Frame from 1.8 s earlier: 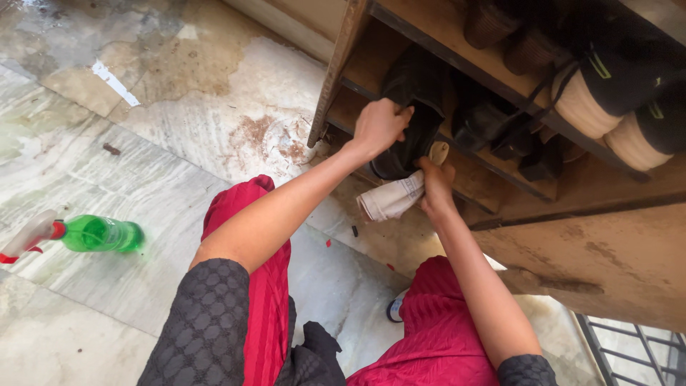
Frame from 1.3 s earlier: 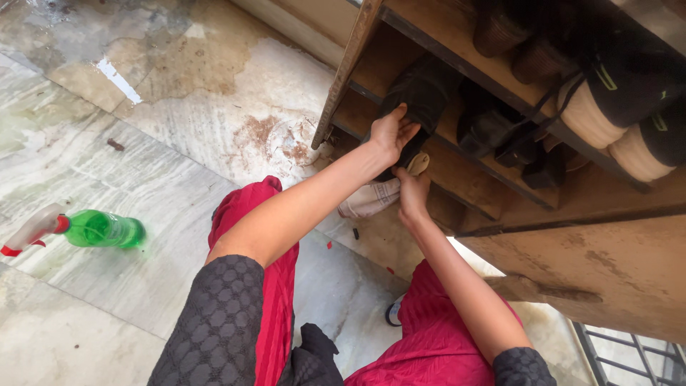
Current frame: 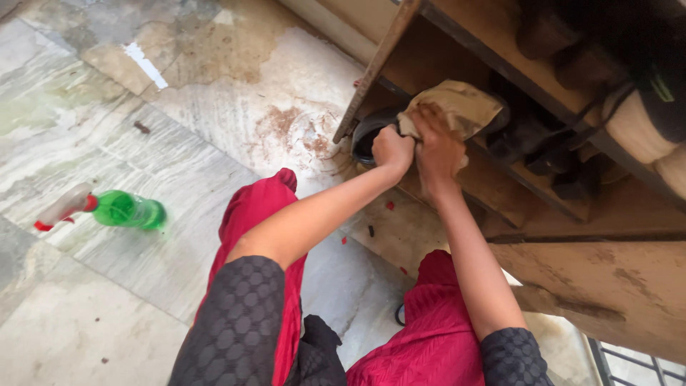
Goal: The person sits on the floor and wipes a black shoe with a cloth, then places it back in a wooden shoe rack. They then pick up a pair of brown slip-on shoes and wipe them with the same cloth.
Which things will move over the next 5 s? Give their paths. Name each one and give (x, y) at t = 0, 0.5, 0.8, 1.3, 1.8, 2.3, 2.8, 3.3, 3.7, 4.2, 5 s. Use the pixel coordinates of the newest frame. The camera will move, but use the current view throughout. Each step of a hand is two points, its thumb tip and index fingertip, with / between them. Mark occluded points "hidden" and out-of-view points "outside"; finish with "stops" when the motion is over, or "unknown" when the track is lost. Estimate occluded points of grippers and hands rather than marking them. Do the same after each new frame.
black leather shoe: (399, 129) (417, 117) (411, 124) (412, 121) (422, 116) (414, 122) (426, 121) (426, 120) (426, 122) (407, 135) (422, 122)
off-white cloth: (452, 113) (471, 110) (444, 109) (434, 110) (464, 121) (448, 117) (478, 123) (475, 124) (474, 129) (445, 174) (445, 132)
left hand: (408, 134)/(400, 134) (429, 117)/(416, 119) (423, 122)/(415, 119) (413, 129)/(406, 124) (420, 121)/(410, 121) (419, 120)/(410, 119) (420, 118)/(410, 119) (426, 121)/(410, 119) (424, 114)/(410, 115) (431, 150)/(425, 141) (414, 127)/(426, 120)
right hand: (424, 133)/(414, 112) (451, 92)/(464, 86) (411, 82)/(417, 90) (394, 76)/(404, 82) (457, 85)/(479, 81) (428, 120)/(438, 95) (447, 125)/(467, 101) (446, 124)/(468, 98) (461, 125)/(482, 109) (459, 139)/(464, 140) (433, 151)/(446, 127)

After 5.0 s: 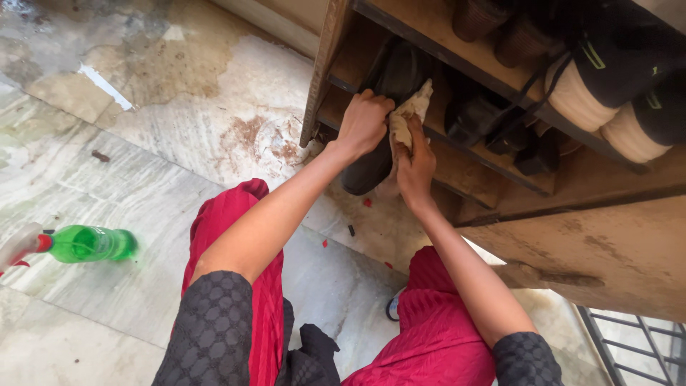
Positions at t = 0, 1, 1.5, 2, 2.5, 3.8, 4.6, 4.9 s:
off-white cloth: (409, 120) (412, 106) (412, 105) (422, 113) (426, 116) (427, 110) (416, 105) (419, 95)
left hand: (379, 118)/(389, 110) (373, 114)/(371, 107) (366, 117)/(378, 104) (371, 119)/(383, 112) (389, 120)/(393, 117) (388, 112)/(394, 100) (371, 104)/(383, 94) (373, 106)/(385, 95)
right hand: (399, 141)/(409, 114) (417, 74)/(431, 50) (385, 137)/(400, 102) (391, 124)/(417, 99) (443, 80)/(443, 70) (436, 79)/(448, 67) (396, 122)/(419, 91) (413, 97)/(433, 67)

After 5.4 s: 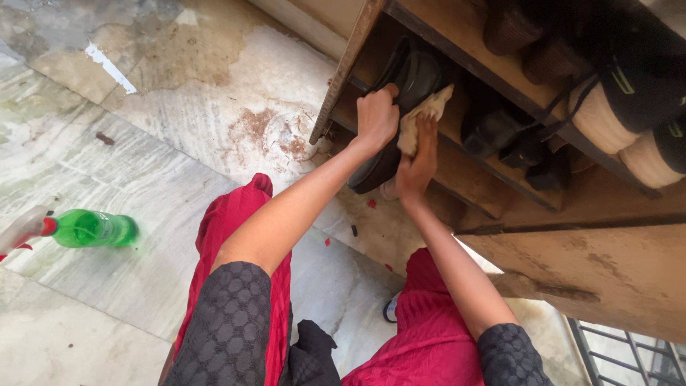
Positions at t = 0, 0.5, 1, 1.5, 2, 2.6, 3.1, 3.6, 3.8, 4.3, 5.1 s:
black leather shoe: (397, 116) (402, 111) (403, 115) (404, 116) (401, 109) (415, 115) (412, 120) (404, 126) (399, 124) (385, 124) (391, 116)
off-white cloth: (421, 121) (420, 127) (446, 131) (425, 135) (421, 174) (437, 198) (469, 185) (468, 125) (461, 119) (443, 121) (454, 121)
left hand: (391, 105)/(396, 92) (400, 114)/(411, 95) (410, 130)/(426, 119) (413, 118)/(423, 104) (406, 92)/(395, 75) (423, 115)/(418, 102) (433, 106)/(417, 107) (403, 100)/(397, 110) (403, 103)/(395, 116) (400, 103)/(397, 111) (421, 122)/(406, 96)
right hand: (411, 151)/(420, 116) (407, 156)/(416, 121) (468, 95)/(482, 84) (413, 147)/(436, 122) (408, 195)/(413, 172) (456, 159)/(458, 151) (462, 162)/(471, 140) (460, 140)/(464, 109) (440, 140)/(444, 110) (424, 110)/(438, 93) (446, 106)/(467, 95)

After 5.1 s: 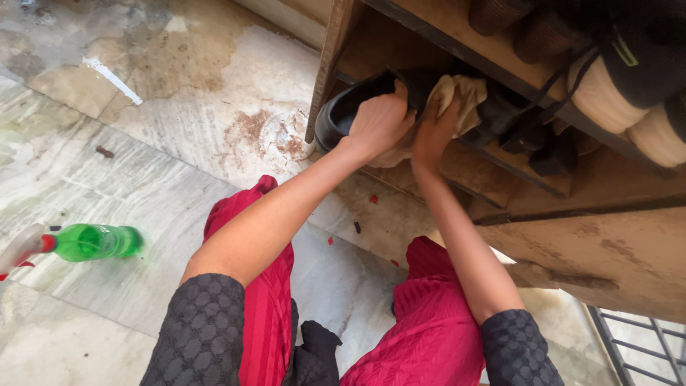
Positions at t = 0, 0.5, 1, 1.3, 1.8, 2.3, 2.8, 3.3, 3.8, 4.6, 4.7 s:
black leather shoe: (381, 107) (385, 101) (383, 103) (388, 99) (405, 95) (421, 106) (461, 119) (488, 137) (495, 118) (477, 97) (478, 95)
off-white cloth: (448, 107) (438, 115) (434, 109) (427, 113) (395, 175) (408, 227) (423, 208) (448, 215) (459, 196) (448, 166) (444, 163)
left hand: (412, 112)/(396, 86) (407, 102)/(393, 90) (413, 103)/(397, 93) (417, 91)/(402, 85) (435, 84)/(410, 89) (444, 96)/(420, 95) (453, 113)/(440, 95) (451, 164)/(420, 116) (432, 168)/(446, 107) (435, 120)/(446, 70) (437, 117)/(449, 67)
right hand: (438, 93)/(459, 79) (419, 111)/(446, 96) (436, 93)/(457, 76) (411, 121)/(430, 102) (404, 176)/(414, 149) (395, 188)/(443, 151) (412, 178)/(432, 160) (444, 178)/(457, 159) (453, 160)/(471, 139) (447, 116)/(484, 88) (443, 114)/(490, 85)

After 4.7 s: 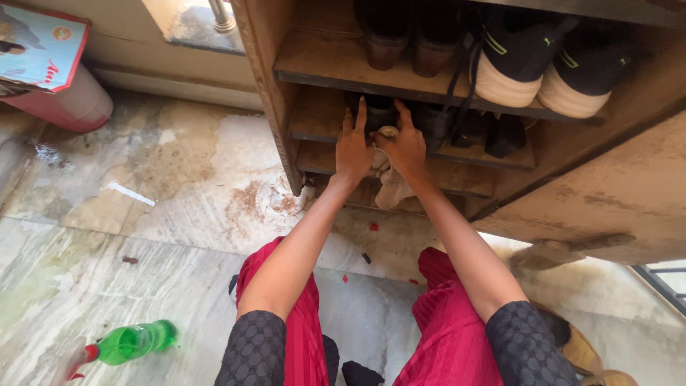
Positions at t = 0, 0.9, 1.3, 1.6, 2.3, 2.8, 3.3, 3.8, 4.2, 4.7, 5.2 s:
black leather shoe: (375, 114) (373, 114) (397, 117) (396, 114) (394, 143) stops
off-white cloth: (389, 174) (430, 177) (442, 174) (439, 172) (435, 193) (484, 202) (592, 267) (555, 325) outside outside (477, 356)
brown slip-on shoe: (611, 380) (611, 380) (611, 380) (611, 380) (611, 380) (611, 380) (611, 380) (611, 380) (611, 380) (566, 370) (535, 355)
brown slip-on shoe: (570, 343) (570, 343) (570, 343) (570, 343) (570, 343) (570, 343) (570, 343) (570, 343) (570, 343) (570, 343) (570, 319)
left hand: (372, 137)/(359, 96) (383, 138)/(354, 96) (407, 138)/(381, 96) (407, 137)/(384, 96) (385, 149)/(373, 109) (369, 204)/(367, 163) (354, 221)/(352, 188) (360, 253)/(361, 230) (418, 301)/(416, 283) (450, 315)/(453, 305) (477, 304)/(488, 292)
right hand: (371, 135)/(400, 98) (411, 142)/(442, 121) (424, 136)/(448, 122) (422, 135)/(448, 123) (418, 157)/(451, 112) (505, 163)/(517, 151) (680, 235)/(685, 259) (582, 272)/(574, 283) (571, 343)/(587, 350) (537, 367)/(550, 377) (493, 331)/(501, 331)

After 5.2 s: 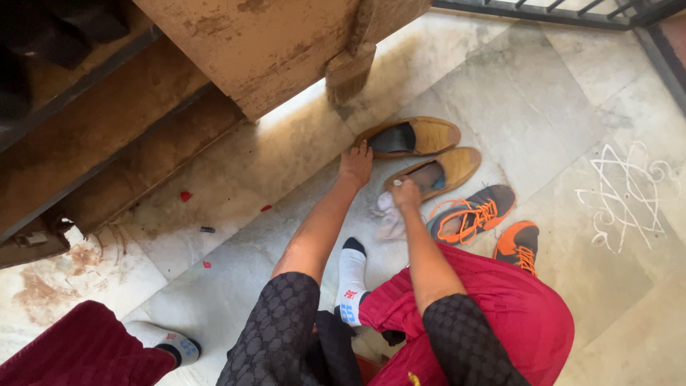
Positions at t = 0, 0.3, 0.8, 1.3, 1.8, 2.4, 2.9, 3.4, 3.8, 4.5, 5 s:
off-white cloth: (389, 214) (358, 222) (325, 240) (310, 255) (299, 263) (307, 256) (268, 255) (217, 303) (228, 245) outside outside
brown slip-on shoe: (434, 176) (403, 183) (352, 187) (281, 198) (262, 219) (250, 219) (152, 254) (16, 331) outside outside outside
brown slip-on shoe: (409, 137) (410, 138) (343, 139) (240, 212) (228, 232) (228, 223) (243, 257) stops
left hand: (364, 167)/(369, 147) (364, 163)/(373, 149) (321, 174)/(320, 175) (260, 258)/(260, 251) (269, 255)/(261, 262) (267, 239)/(258, 240) (189, 230)/(199, 237) (102, 211)/(116, 205) (32, 213)/(43, 216) (32, 189)/(48, 197) (36, 203)/(53, 197)
right hand: (389, 182)/(399, 175) (354, 192)/(360, 184) (310, 220)/(315, 212) (283, 253)/(279, 246) (274, 238)/(296, 240) (276, 232)/(288, 232) (226, 233)/(239, 225) (162, 284)/(173, 265) (170, 197)/(184, 204) outside outside

